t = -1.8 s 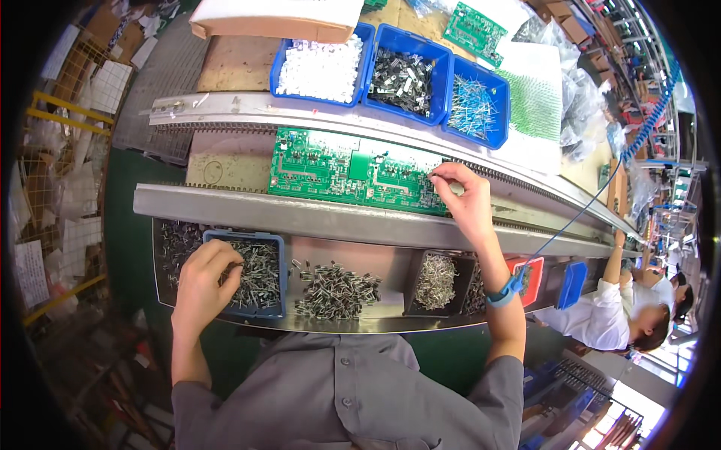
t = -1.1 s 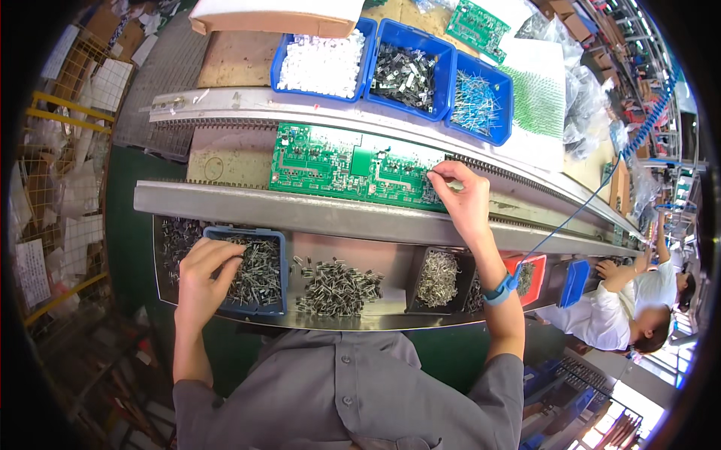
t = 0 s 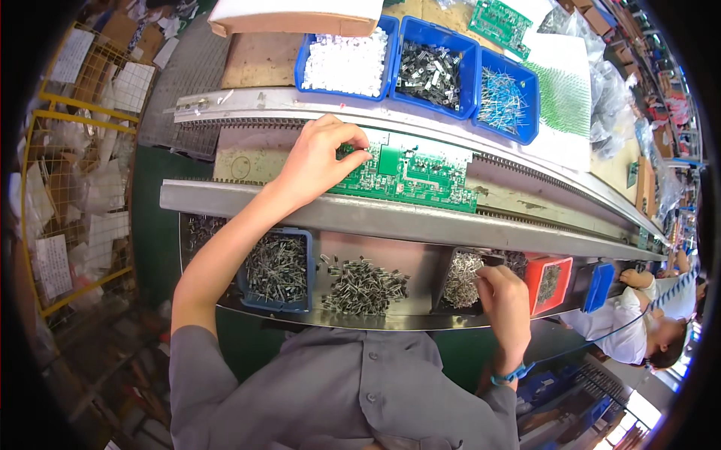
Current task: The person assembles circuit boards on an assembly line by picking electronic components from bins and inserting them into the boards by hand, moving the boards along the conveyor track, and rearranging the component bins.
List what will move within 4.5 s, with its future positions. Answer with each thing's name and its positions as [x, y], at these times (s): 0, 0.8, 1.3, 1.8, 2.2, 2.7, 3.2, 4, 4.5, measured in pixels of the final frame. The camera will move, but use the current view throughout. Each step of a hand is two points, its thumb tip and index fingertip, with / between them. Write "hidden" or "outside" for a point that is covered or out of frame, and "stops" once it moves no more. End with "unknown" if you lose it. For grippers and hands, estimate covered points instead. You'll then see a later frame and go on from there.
small silver metal terminal: hidden [471, 280] [471, 280] [475, 279] [483, 277] [491, 268] [481, 216] [427, 192] [435, 195]
left hand: [364, 157]/[360, 146] [365, 153]/[358, 145] [365, 152]/[358, 145] [364, 154]/[362, 148] [364, 158]/[363, 152] [374, 177]/[379, 166] [460, 288]/[457, 282] [470, 302]/[470, 297] [357, 213]/[363, 205]
right hand: [477, 280]/[479, 274] [476, 283]/[476, 280] [476, 283]/[477, 281] [480, 280]/[481, 277] [486, 280]/[487, 276] [496, 277]/[496, 268] [489, 224]/[486, 214] [432, 195]/[429, 190] [444, 203]/[437, 193]

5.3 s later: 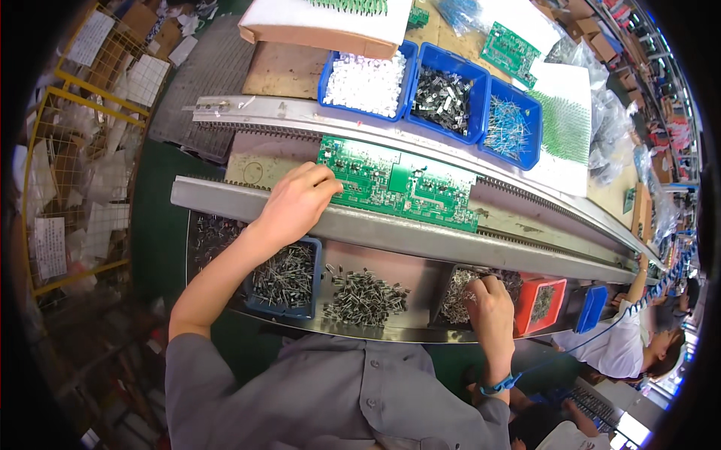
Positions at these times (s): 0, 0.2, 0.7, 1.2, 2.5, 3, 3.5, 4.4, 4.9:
small silver metal terminal: hidden hidden [470, 291] [475, 294] [481, 295] [485, 296] [485, 296] [487, 287] [462, 235]
small silver metal terminal: hidden hidden hidden hidden [406, 228] [345, 188] [351, 190] [350, 192] hidden
left hand: [330, 194]/[334, 189] [329, 196]/[334, 190] [327, 203]/[336, 193] [448, 295]/[450, 290] [397, 239]/[397, 234] [338, 191]/[337, 185] [344, 193]/[343, 189] [343, 192]/[342, 189] [324, 197]/[328, 189]
right hand: [472, 300]/[472, 289] [471, 299]/[470, 289] [473, 297]/[475, 294] [476, 299]/[479, 293] [485, 301]/[485, 295] [489, 300]/[489, 295] [489, 300]/[490, 296] [489, 291]/[493, 288] [465, 238]/[468, 234]

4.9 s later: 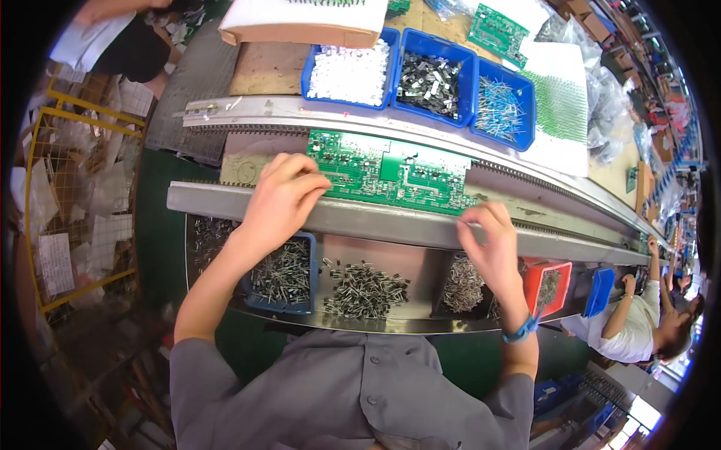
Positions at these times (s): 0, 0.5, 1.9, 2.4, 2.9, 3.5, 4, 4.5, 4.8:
small silver metal terminal: [460, 222] [424, 199] hidden hidden hidden hidden hidden hidden hidden
small black electronic component: hidden hidden hidden [254, 219] [377, 181] [377, 184] stops
left hand: [316, 191]/[320, 183] [214, 245]/[212, 235] [229, 262]/[226, 253] [245, 227]/[251, 213] [367, 185]/[375, 177] [368, 188]/[375, 181] stops
right hand: [462, 225]/[466, 221] [428, 203]/[428, 198] [501, 288]/[507, 279] [509, 291]/[509, 285] [512, 297]/[510, 285] [519, 295]/[517, 282] stops

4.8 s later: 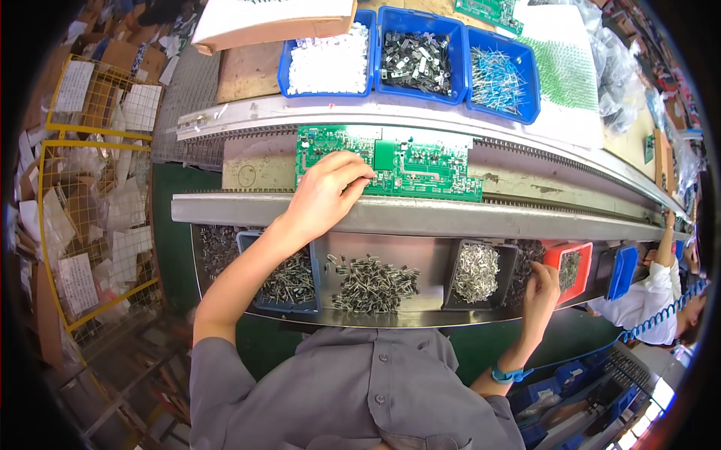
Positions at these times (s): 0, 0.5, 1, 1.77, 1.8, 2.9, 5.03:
small black electronic component: [532, 265] [531, 264] [530, 265] [528, 264] [528, 264] [480, 204] [471, 184]
left hand: [363, 182]/[369, 174] [365, 181]/[367, 175] [363, 184]/[366, 177] [363, 181]/[366, 174] [363, 182]/[367, 174] [366, 185]/[374, 174] [345, 225]/[350, 196]
right hand: [536, 277]/[535, 265] [534, 277]/[534, 265] [535, 277]/[533, 264] [533, 276]/[532, 263] [533, 276]/[532, 263] [487, 209]/[486, 199] [477, 187]/[473, 182]

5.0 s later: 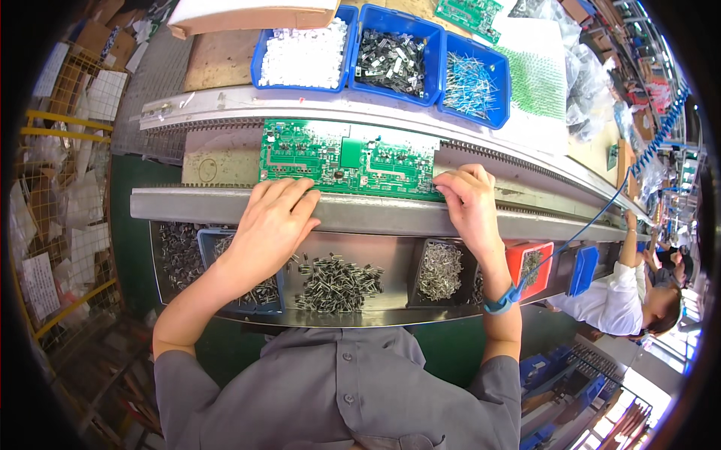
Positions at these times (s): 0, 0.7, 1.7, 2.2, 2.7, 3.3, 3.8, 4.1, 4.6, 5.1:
small green leaded component: hidden hidden hidden [536, 269] [538, 268] [408, 263] [392, 274] [374, 274] [372, 273] [378, 273]
left hand: [308, 223]/[314, 194] [308, 222]/[315, 194] [295, 219]/[304, 192] [290, 218]/[300, 192] [292, 215]/[300, 200] [393, 285]/[403, 272] [367, 291]/[382, 280] [361, 270]/[366, 263] [362, 265]/[370, 266] [366, 264]/[379, 266]
right hand: [440, 187]/[437, 182] [441, 192]/[437, 181] [536, 264]/[539, 259] [538, 270]/[538, 266] [537, 269]/[539, 265] [416, 264]/[414, 257] [408, 259]/[403, 258] [382, 286]/[389, 270] [369, 283]/[376, 271] [372, 276]/[381, 274]

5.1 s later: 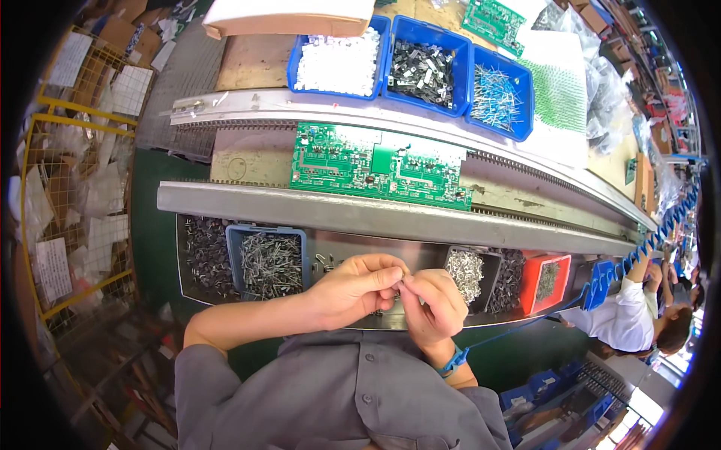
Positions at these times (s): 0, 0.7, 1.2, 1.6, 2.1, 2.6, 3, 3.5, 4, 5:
small green leaded component: [403, 277] [337, 191] [349, 185] [350, 184] [354, 183] [355, 183] hidden hidden hidden hidden
small green leaded component: hidden hidden hidden [569, 280] [576, 279] [586, 279] [554, 239] [455, 199] [447, 197] [447, 199]
left hand: [393, 267]/[405, 270] [325, 192]/[334, 185] [342, 189]/[345, 182] [341, 187]/[345, 181] [347, 190]/[346, 184] [345, 192]/[348, 183] [339, 194]/[343, 186] [338, 221]/[342, 198] stops
right hand: [397, 279]/[407, 277] [569, 284]/[570, 283] [559, 282]/[561, 278] [566, 282]/[569, 276] [574, 286]/[576, 277] [584, 282]/[588, 278] [552, 247]/[554, 235] [459, 204]/[458, 197] [451, 203]/[450, 195] [451, 204]/[449, 197]

